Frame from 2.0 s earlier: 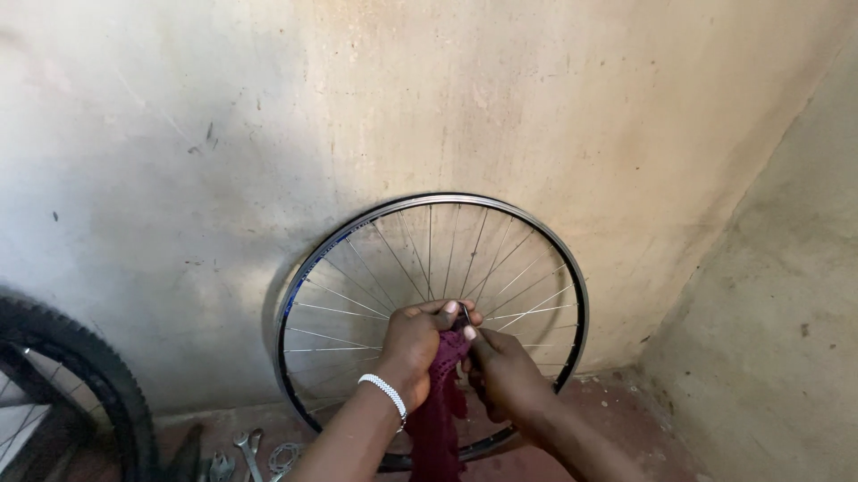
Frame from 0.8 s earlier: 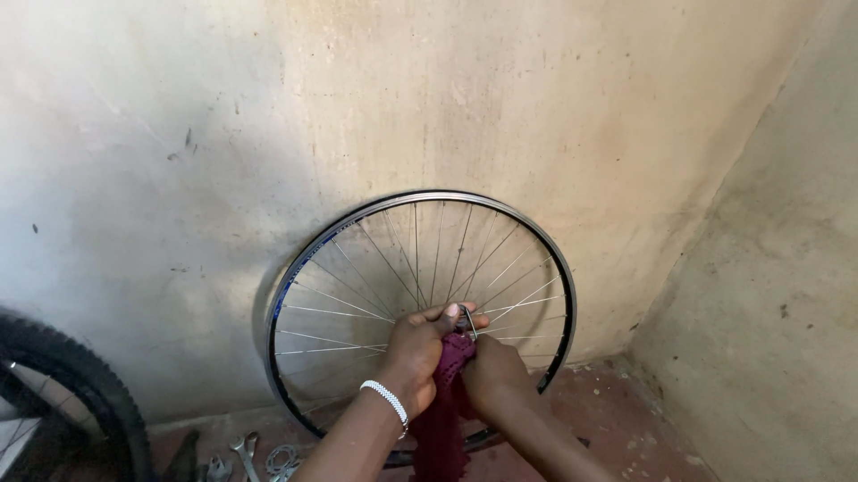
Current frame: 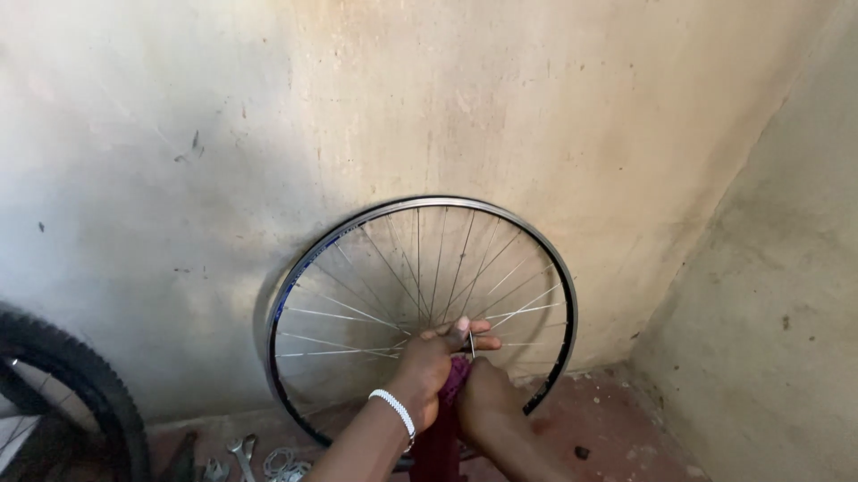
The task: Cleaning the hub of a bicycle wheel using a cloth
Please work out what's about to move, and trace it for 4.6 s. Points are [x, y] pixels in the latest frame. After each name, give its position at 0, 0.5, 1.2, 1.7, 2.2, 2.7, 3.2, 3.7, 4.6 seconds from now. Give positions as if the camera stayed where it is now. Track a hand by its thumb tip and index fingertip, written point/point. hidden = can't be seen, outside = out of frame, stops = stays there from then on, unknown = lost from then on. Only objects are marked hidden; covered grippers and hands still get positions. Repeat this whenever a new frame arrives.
maroon cloth: [440, 422] [437, 431] [440, 419] [438, 421] [445, 420] [434, 421] [449, 430] [447, 441] [453, 449]
black-handled screwdriver: [473, 351] [471, 351] [493, 330] [502, 324] [511, 321] [519, 325] [468, 327] [472, 332] [465, 331]
small black seal ring: [466, 340] [465, 339] [451, 323] [452, 326] [462, 328] [497, 336] hidden hidden hidden
small metal hub cone nut: [463, 343] [461, 342] [449, 327] [450, 330] [456, 327] [453, 327] hidden hidden hidden
left hand: [469, 316]/[490, 328] [467, 313]/[489, 327] [446, 298]/[469, 303] [445, 298]/[474, 312] [455, 300]/[480, 310] [456, 305]/[459, 317] [455, 311]/[452, 312] [441, 316]/[453, 311] [439, 326]/[451, 319]
right hand: [456, 383]/[463, 386] [445, 380]/[457, 387] [480, 337]/[467, 342] [457, 341]/[465, 332] [490, 328]/[477, 337] [500, 330]/[488, 323] [426, 338]/[433, 327] [434, 341]/[436, 330] [443, 338]/[438, 335]

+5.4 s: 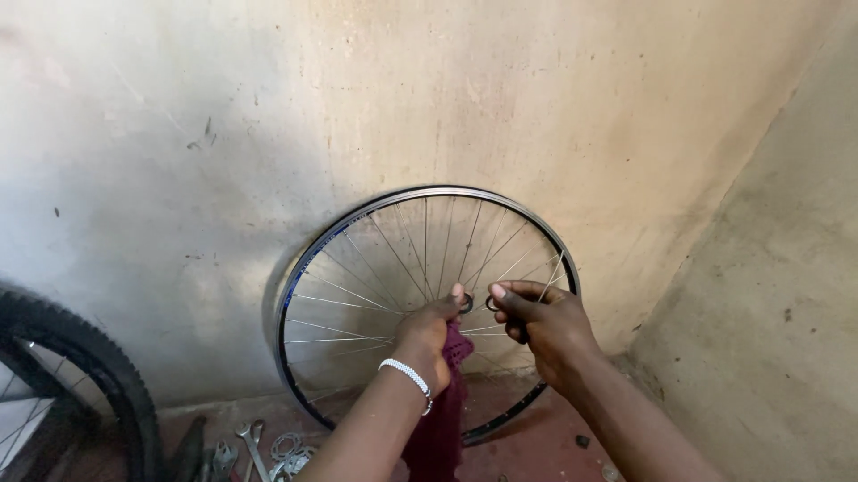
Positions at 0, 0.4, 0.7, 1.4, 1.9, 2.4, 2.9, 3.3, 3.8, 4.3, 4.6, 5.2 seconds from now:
black-handled screwdriver: [539, 299] [541, 304] [538, 302] [533, 306] [519, 302] [510, 302] [509, 305] [509, 308] [508, 312] [511, 322] [507, 322] [506, 328]
small black seal ring: [493, 304] [491, 306] [489, 308] [484, 307] [480, 307] [480, 307] [481, 310] [486, 317] [479, 314] [481, 315] [479, 313] [485, 319]
left hand: [462, 287]/[469, 297] [485, 303]/[482, 309] [481, 305]/[489, 309] [478, 306]/[488, 308] [477, 305]/[481, 302] [478, 307]/[477, 301] [480, 311]/[481, 297] [483, 312]/[487, 302] [480, 308]/[478, 303] [477, 311]/[475, 306] [477, 312]/[476, 307] [484, 316]/[481, 311]
right hand: [495, 291]/[498, 289] [496, 301]/[497, 293] [490, 304]/[498, 293] [495, 304]/[499, 302] [489, 304]/[494, 306] [491, 303]/[490, 312] [494, 308]/[486, 319] [491, 312]/[491, 328] [489, 313]/[488, 325] [491, 314]/[488, 329] [488, 318]/[484, 330] [489, 325]/[491, 333]

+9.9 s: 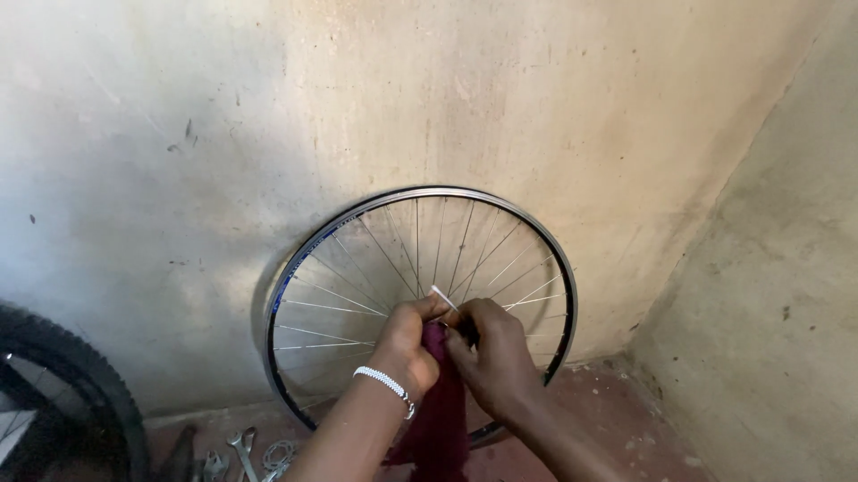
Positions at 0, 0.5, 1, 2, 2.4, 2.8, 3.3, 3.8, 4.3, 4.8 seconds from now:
maroon cloth: [437, 408] [417, 398] [440, 390] [437, 405] [425, 375] [402, 318] [415, 368] [391, 395] [467, 420] [470, 414]
black-handled screwdriver: [461, 316] [468, 311] [472, 313] [494, 329] [508, 371] [499, 440] [497, 451] hidden hidden hidden
small black seal ring: [457, 317] [446, 320] hidden hidden hidden [484, 448] [471, 461] stops
small metal hub cone nut: hidden hidden hidden [427, 298] [423, 287] [418, 275] [411, 256] [402, 284] [421, 337] [429, 337]
left hand: [441, 298]/[442, 307] [409, 297]/[398, 295] [444, 320]/[429, 285] [463, 330]/[452, 292] [429, 274]/[406, 243] [408, 221]/[381, 185] [433, 278]/[444, 246] [410, 302]/[423, 275] [432, 333]/[424, 315] [448, 358]/[466, 325]
right hand: [454, 335]/[450, 329] [460, 323]/[458, 316] [460, 321]/[456, 311] [464, 323]/[467, 325] [488, 365]/[491, 372] [485, 444]/[493, 450] [492, 470]/[495, 449] [475, 413]/[470, 434] [499, 315]/[488, 316] [452, 329]/[458, 347]

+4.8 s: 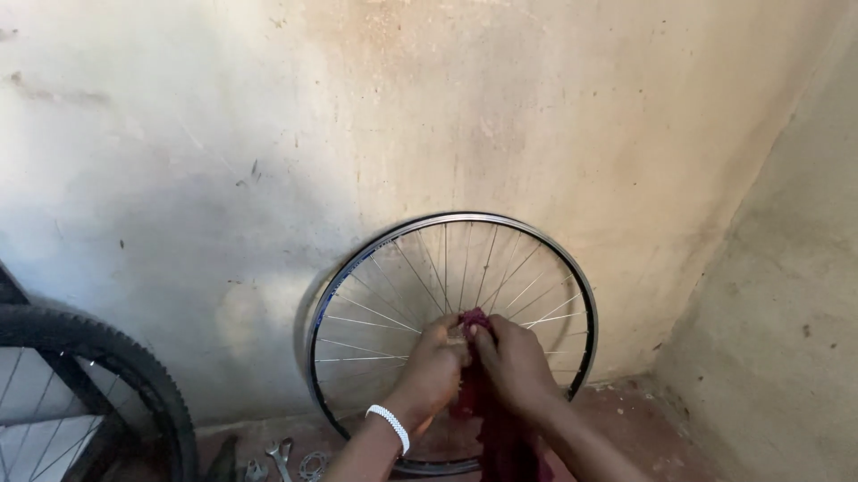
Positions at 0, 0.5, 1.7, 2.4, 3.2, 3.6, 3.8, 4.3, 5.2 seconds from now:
maroon cloth: [493, 404] [503, 389] [471, 416] [448, 421] [471, 422] [472, 419] [470, 414] [475, 416] [477, 429]
left hand: [474, 353]/[489, 324] [469, 343]/[467, 302] [466, 327]/[463, 323] [449, 330]/[450, 327] [455, 316]/[458, 315] [456, 320]/[460, 319] [452, 330]/[460, 324] [459, 335]/[462, 327] [459, 330]/[460, 333]
right hand: [476, 327]/[481, 344] [526, 303]/[530, 301] [461, 326]/[474, 328] [451, 332]/[451, 328] [456, 324]/[468, 335] [457, 309]/[464, 320] [445, 321]/[448, 325] [460, 333]/[474, 327] [468, 339]/[469, 330]

